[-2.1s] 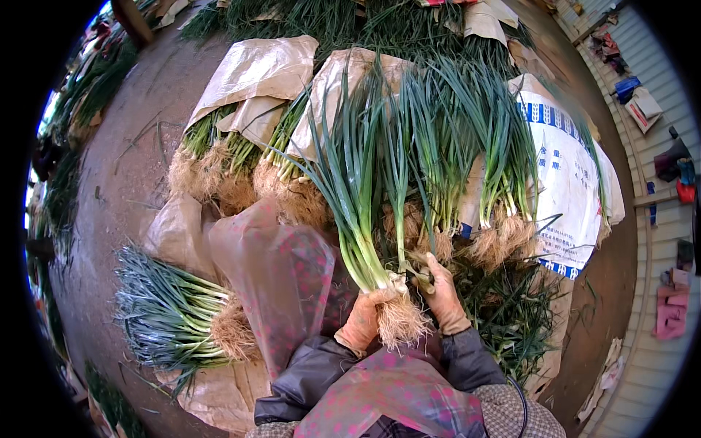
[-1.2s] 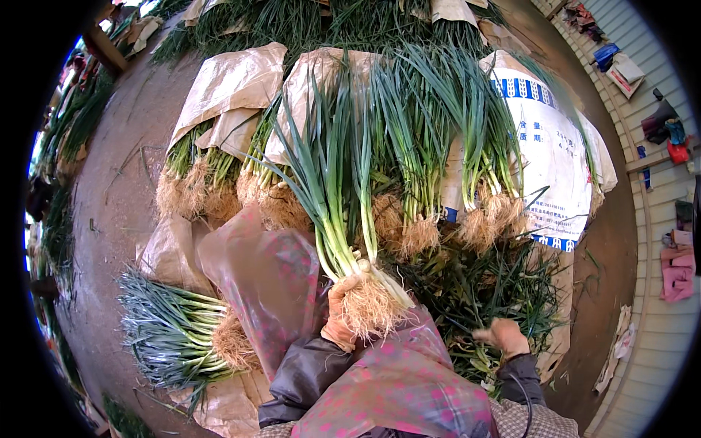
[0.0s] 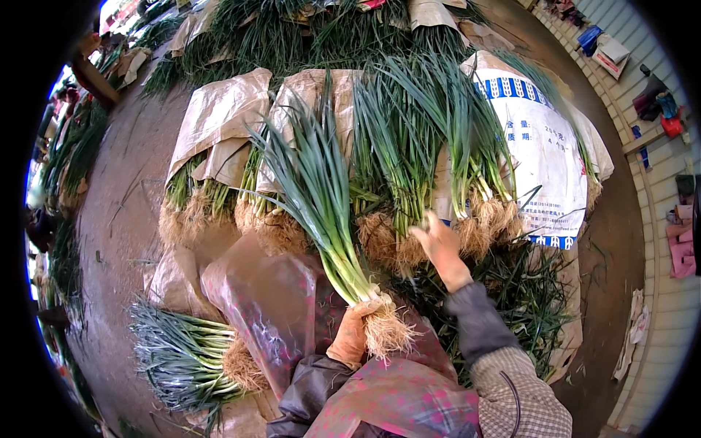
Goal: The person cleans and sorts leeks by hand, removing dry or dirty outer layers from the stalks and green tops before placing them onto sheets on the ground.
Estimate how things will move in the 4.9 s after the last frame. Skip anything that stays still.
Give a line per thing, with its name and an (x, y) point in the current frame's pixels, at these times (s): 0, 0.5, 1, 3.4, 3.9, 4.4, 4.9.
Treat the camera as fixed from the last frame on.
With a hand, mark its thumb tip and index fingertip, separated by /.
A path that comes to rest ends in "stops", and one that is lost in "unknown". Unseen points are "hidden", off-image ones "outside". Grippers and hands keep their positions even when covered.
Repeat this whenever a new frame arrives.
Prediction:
large bunch of leeks: (326, 219) (324, 214) (327, 214) (320, 225) (325, 229) (333, 228) (347, 238)
small bunch of leeks: (410, 177) (403, 183) (404, 185) (383, 206) (385, 213) (382, 217) hidden
left hand: (376, 304)/(377, 289) (373, 293)/(377, 274) (372, 297)/(379, 275) (362, 299)/(366, 279) (363, 304)/(372, 282) (371, 310)/(387, 288) (386, 314)/(402, 286)
right hand: (413, 235)/(425, 224) (447, 252)/(441, 265) (397, 252)/(400, 256) (382, 295)/(373, 275) (399, 283)/(388, 281) (406, 289)/(401, 297) (503, 325)/(511, 318)

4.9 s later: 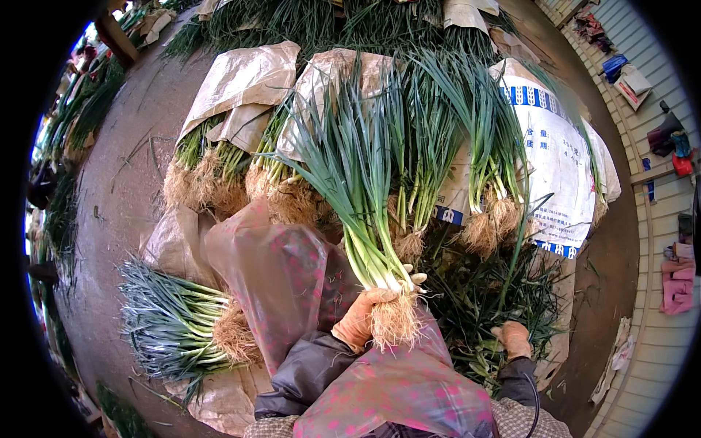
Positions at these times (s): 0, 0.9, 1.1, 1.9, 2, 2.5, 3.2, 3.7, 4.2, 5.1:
large bunch of leeks: (361, 214) (357, 214) (353, 212) (352, 206) (350, 200) (347, 205) (342, 188) (324, 196) (337, 204) (355, 197)
small bunch of leeks: (425, 175) (425, 175) (425, 175) (425, 175) (425, 175) (425, 175) (427, 168) (429, 164) (442, 163) (436, 177)
left hand: (393, 295)/(411, 269) (380, 295)/(397, 270) (375, 300)/(395, 269) (382, 302)/(397, 281) (374, 302)/(395, 282) (374, 302)/(391, 291) (355, 297)/(374, 276) (342, 284)/(364, 255) (373, 298)/(389, 268) (404, 278)/(410, 262)
right hand: (497, 324)/(506, 318) (398, 298)/(397, 289) (427, 281)/(419, 282) (434, 77)/(427, 78) (462, 70)/(457, 67) (361, 195)/(363, 171) (396, 143)/(400, 141) (419, 229)/(412, 217) (456, 245)/(450, 235) (432, 259)/(431, 269)

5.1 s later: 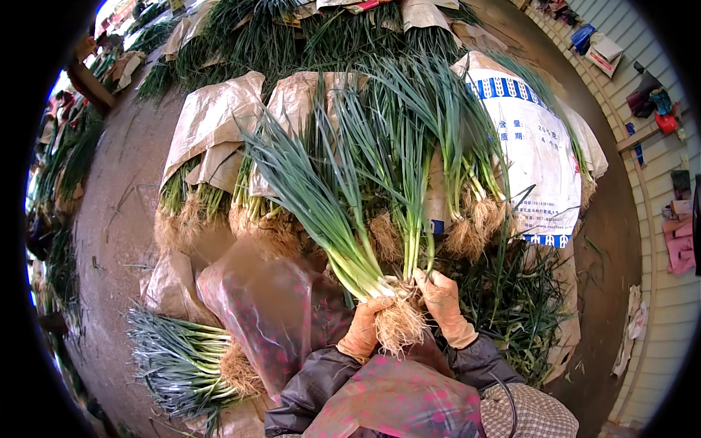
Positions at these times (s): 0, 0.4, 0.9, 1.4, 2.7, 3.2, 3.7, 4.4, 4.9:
large bunch of leeks: (332, 224) (332, 225) (328, 227) (326, 229) (318, 235) (316, 229) (331, 225) (323, 229) (323, 231)
small bunch of leeks: (411, 192) (407, 196) (402, 197) (402, 201) (392, 209) (388, 201) (391, 189) (396, 206) (402, 207)
left hand: (391, 298)/(396, 280) (388, 300)/(396, 280) (379, 297)/(387, 277) (376, 300)/(385, 279) (363, 302)/(372, 281) (365, 300)/(373, 285) (381, 304)/(391, 288) (369, 302)/(377, 285) (364, 305)/(374, 288)
right hand: (418, 275)/(418, 284) (407, 221)/(414, 232) (428, 264)/(418, 266) (416, 236)/(418, 241) (440, 266)/(426, 267) (379, 306)/(384, 300) (393, 213)/(399, 216) (401, 273)/(398, 264) (506, 306)/(504, 306)

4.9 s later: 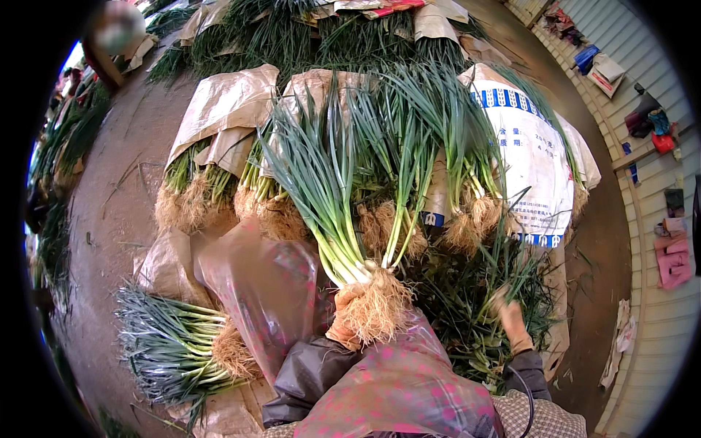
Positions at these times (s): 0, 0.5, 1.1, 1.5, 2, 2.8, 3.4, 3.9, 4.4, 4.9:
large bunch of leeks: (329, 214) (323, 211) (342, 215) (343, 216) (350, 219) (351, 226) (349, 221) (338, 210) (327, 203) (336, 214)
small bunch of leeks: (406, 192) (394, 189) (365, 193) hidden hidden hidden hidden hidden hidden hidden
pair of leeks: hidden (424, 168) (409, 181) (402, 198) (406, 199) (399, 197) (395, 196) hidden hidden hidden
single leek: hidden hidden hidden hidden hidden hidden hidden hidden (408, 151) (383, 201)
left hand: (364, 286)/(375, 270) (358, 289)/(373, 282) (390, 298)/(396, 285) (393, 293)/(396, 278) (394, 291)/(403, 287) (407, 291)/(413, 284) (390, 294)/(398, 284) (378, 297)/(391, 289) (356, 287)/(374, 276) (365, 288)/(386, 279)
right hand: (497, 298)/(494, 301) (376, 272)/(375, 267) (404, 252)/(392, 259) (418, 257)/(400, 263) (417, 258)/(409, 256) (427, 256)/(427, 264) (413, 250)/(408, 254) (383, 250)/(370, 248) (450, 219)/(439, 231) (402, 232)/(389, 244)

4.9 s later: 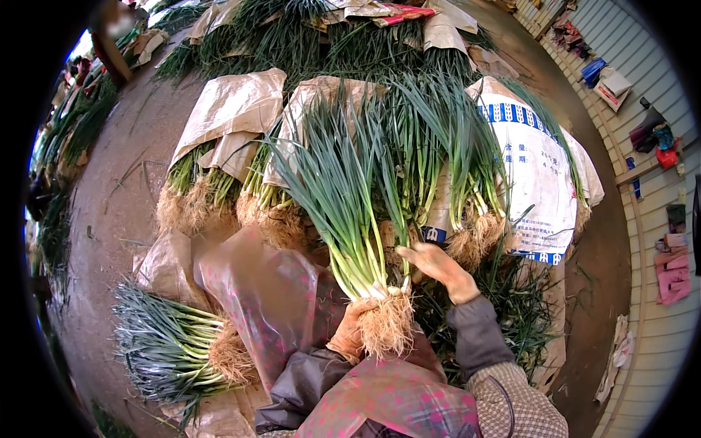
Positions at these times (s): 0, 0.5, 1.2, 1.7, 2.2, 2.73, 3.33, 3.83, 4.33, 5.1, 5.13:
large bunch of leeks: (348, 224) (345, 221) (350, 231) (354, 226) (337, 225) (338, 223) (334, 216) (339, 220) (339, 224) (347, 228) (349, 230)
single leek: (396, 214) (392, 221) (387, 230) (381, 225) (391, 214) (367, 225) (366, 212) (370, 217) (382, 222) (378, 227) (380, 228)
left hand: (373, 301)/(394, 293) (369, 301)/(384, 293) (376, 303)/(390, 300) (372, 303)/(389, 295) (359, 301)/(379, 288) (349, 309)/(361, 293) (336, 305)/(355, 289) (341, 303)/(355, 287) (352, 309)/(374, 299) (362, 309)/(384, 291) (370, 312)/(393, 295)
right hand: (414, 247)/(400, 257) (409, 267)/(413, 277) (411, 266)/(423, 268) (397, 246)/(400, 258) (435, 292)/(426, 285) (404, 265)/(398, 282) (375, 255)/(373, 266) (412, 289)/(412, 294) (383, 284)/(390, 290) (404, 295)/(400, 301) (414, 279)/(407, 279)

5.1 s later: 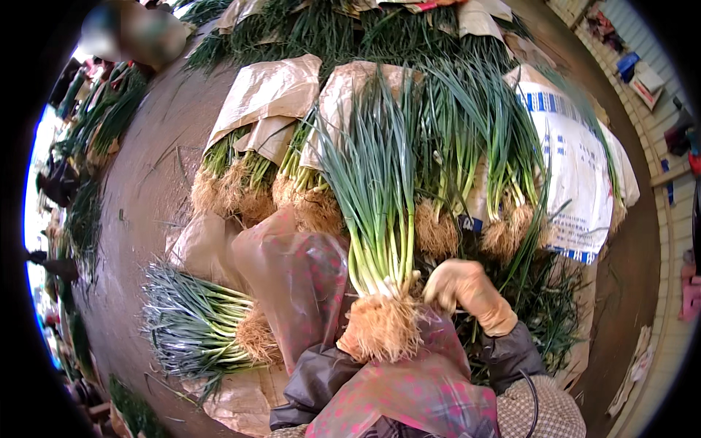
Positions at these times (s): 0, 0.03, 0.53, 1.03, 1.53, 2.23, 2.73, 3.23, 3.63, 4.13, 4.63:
large bunch of leeks: (378, 214) (379, 215) (395, 212) (393, 217) (356, 201) (280, 360) (281, 359) (288, 360) (281, 351) (72, 308) (199, 338)
left hand: (389, 296)/(412, 279) (397, 300)/(421, 283) (445, 308)/(445, 296) (406, 238)/(426, 222) (367, 284)/(384, 276) outside/(254, 433) outside outside outside (113, 366)/(108, 355) (235, 319)/(241, 312)
right hand: (432, 284)/(428, 290) (443, 268)/(436, 268) (424, 278)/(427, 273) (494, 304)/(489, 252) (430, 295)/(409, 278) (488, 110)/(483, 114) (429, 167)/(423, 171) (341, 167)/(338, 172) (358, 249)/(362, 245) (373, 177)/(368, 160) (267, 341)/(255, 321)

